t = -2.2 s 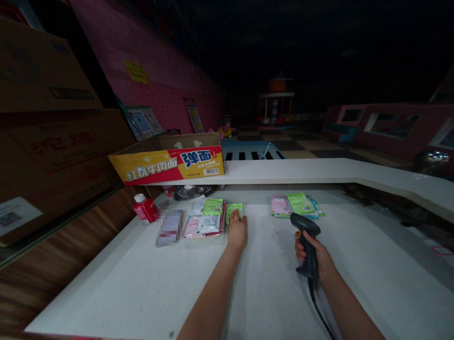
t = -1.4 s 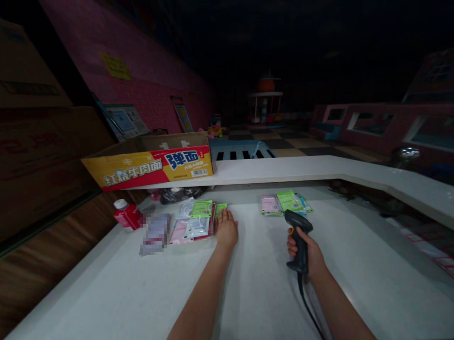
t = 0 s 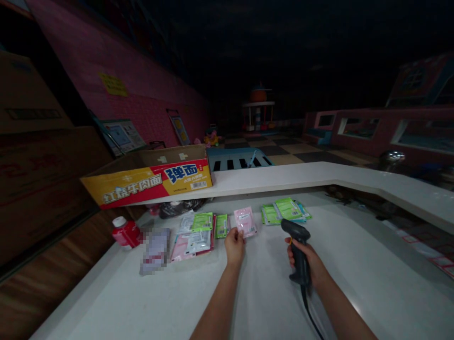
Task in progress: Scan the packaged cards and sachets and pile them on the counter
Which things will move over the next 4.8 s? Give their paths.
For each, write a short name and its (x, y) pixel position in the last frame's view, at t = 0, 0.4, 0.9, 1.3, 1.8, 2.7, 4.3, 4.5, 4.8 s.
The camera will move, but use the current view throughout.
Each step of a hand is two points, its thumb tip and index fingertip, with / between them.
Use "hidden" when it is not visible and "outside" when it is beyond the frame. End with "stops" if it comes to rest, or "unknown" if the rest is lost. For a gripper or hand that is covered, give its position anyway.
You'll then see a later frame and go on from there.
black handheld barcode scanner: (299, 248) (285, 256) (290, 261) (296, 253) (303, 245) stops
pink sachet: (245, 221) (243, 222) (244, 222) (243, 223) (240, 224) (226, 226) (223, 224) stops
green sachet: (270, 214) (270, 214) (270, 214) (270, 214) (270, 214) (270, 214) hidden (266, 212) (248, 219)
left hand: (242, 231)/(244, 234) (241, 231)/(243, 236) (241, 232)/(243, 238) (242, 231)/(243, 235) (241, 229)/(241, 233) (230, 240)/(225, 235) unknown
right hand: (290, 240)/(288, 242) (272, 250)/(275, 253) (274, 256)/(283, 265) (281, 243)/(284, 249) (298, 236)/(293, 240) (297, 237)/(292, 241) (299, 230)/(294, 235) (299, 230)/(294, 235) (296, 233)/(292, 237)

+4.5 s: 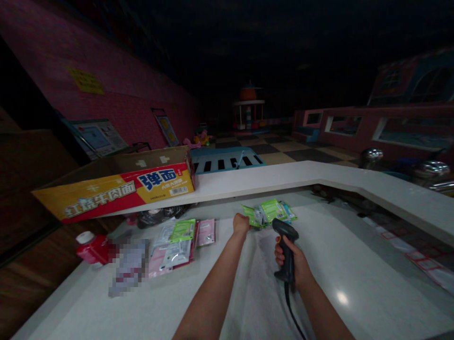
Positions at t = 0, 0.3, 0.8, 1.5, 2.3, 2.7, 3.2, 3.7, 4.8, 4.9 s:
black handheld barcode scanner: (287, 247) (286, 249) (275, 266) (278, 265) (284, 253) stops
green sachet: (251, 216) (231, 226) (229, 229) (229, 229) (229, 230) (228, 234) (218, 233) (208, 241) (206, 230) (202, 235)
left hand: (250, 216)/(245, 218) (233, 232)/(227, 238) (228, 234)/(224, 239) (229, 235)/(225, 239) (227, 235)/(224, 238) (224, 240)/(223, 238) (215, 239)/(212, 245) (222, 255)/(212, 244) (215, 236)/(218, 223) (218, 234)/(221, 221)
right hand: (282, 236)/(279, 241) (280, 240)/(276, 243) (259, 261)/(266, 266) (261, 260)/(270, 268) (278, 241)/(274, 246) stops

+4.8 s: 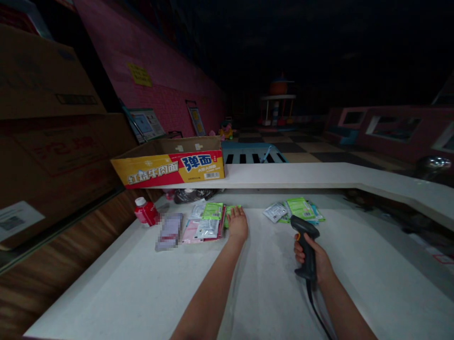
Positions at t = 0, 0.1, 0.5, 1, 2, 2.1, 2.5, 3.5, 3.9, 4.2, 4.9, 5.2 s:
black handheld barcode scanner: (307, 245) (307, 245) (310, 241) (309, 242) (308, 265) (309, 265) (311, 265) (308, 245) (308, 246) (308, 247) (308, 246) (313, 245)
silver-white sachet: (275, 212) (275, 212) (278, 209) (268, 211) (267, 220) (267, 220) (267, 220) (246, 215) (233, 214) (233, 215) (234, 209) (235, 211)
left hand: (239, 219)/(241, 209) (242, 218)/(244, 207) (273, 216)/(268, 211) (263, 217)/(262, 216) (260, 217)/(260, 217) (259, 217)/(260, 217) (259, 217)/(260, 217) (239, 218)/(238, 219) (234, 218)/(236, 216) (241, 228)/(239, 217) (241, 223)/(241, 212) (267, 224)/(267, 217)
right hand: (303, 234)/(297, 238) (303, 234)/(298, 238) (307, 230)/(301, 235) (306, 230)/(300, 235) (291, 263)/(299, 269) (292, 264)/(300, 269) (294, 263)/(301, 267) (303, 236)/(298, 239) (302, 237)/(297, 239) (303, 237)/(298, 240) (303, 235)/(298, 239) (308, 234)/(303, 237)

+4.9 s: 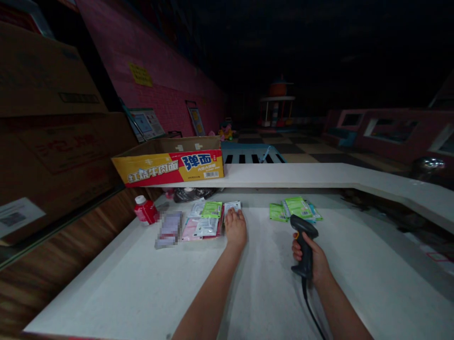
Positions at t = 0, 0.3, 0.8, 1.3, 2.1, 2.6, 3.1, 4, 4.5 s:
black handheld barcode scanner: (305, 244) (310, 242) (312, 241) (310, 242) (305, 256) (306, 248) stops
green sachet: (277, 212) (277, 212) (277, 207) (269, 206) (260, 207) (259, 207) (263, 210) (241, 209) (230, 208)
left hand: (240, 221)/(240, 211) (266, 222)/(265, 216) (282, 219)/(269, 208) (267, 217)/(264, 214) (257, 214)/(259, 217) stops
right hand: (301, 233)/(296, 236) (305, 231)/(301, 235) (309, 229)/(303, 234) (307, 230)/(303, 235) (287, 247)/(295, 257) (293, 236)/(296, 243) (298, 232)/(294, 237) stops

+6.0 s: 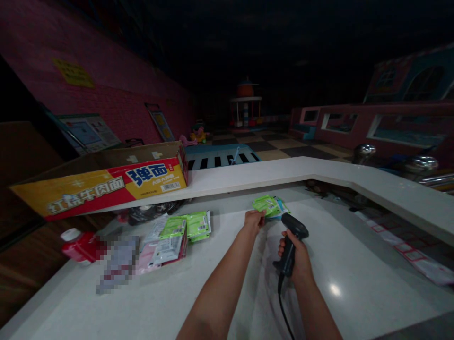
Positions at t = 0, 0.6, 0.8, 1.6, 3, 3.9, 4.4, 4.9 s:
black handheld barcode scanner: (291, 242) (270, 251) (266, 257) (275, 259) (280, 248) (285, 245) (293, 241) (292, 240)
green sachet: (265, 206) (229, 222) (227, 222) (227, 223) (198, 225) stops
green sachet: hidden (268, 208) (268, 208) (268, 208) (268, 208) (268, 208) (268, 208) (255, 213)
left hand: (267, 210)/(262, 213) (228, 232)/(229, 234) (227, 232)/(228, 233) (227, 232)/(228, 234) (200, 232)/(192, 228) (226, 235)/(224, 220) (262, 215)/(261, 212) unknown
right hand: (286, 230)/(283, 234) (260, 241)/(262, 245) (253, 250)/(259, 255) (261, 249)/(267, 256) (273, 238)/(271, 243) (280, 234)/(277, 239) (289, 229)/(286, 233) (288, 228)/(285, 233)

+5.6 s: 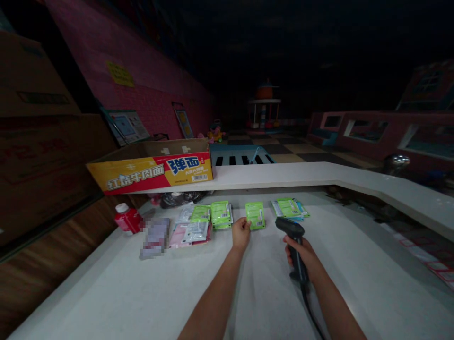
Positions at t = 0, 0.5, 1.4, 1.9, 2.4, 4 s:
black handheld barcode scanner: (294, 246) (299, 260) (305, 242) (305, 243) (305, 243) (317, 238)
green sachet: (255, 215) (254, 215) (251, 216) (223, 208) (220, 211) (223, 208)
left hand: (250, 222)/(251, 224) (249, 223)/(249, 228) (248, 219)/(247, 223) (226, 214)/(225, 216) (228, 221)/(227, 218) unknown
right hand: (283, 235)/(286, 241) (282, 254)/(289, 260) (301, 232)/(296, 236) (299, 233)/(295, 238) (299, 233)/(295, 238) (315, 226)/(310, 230)

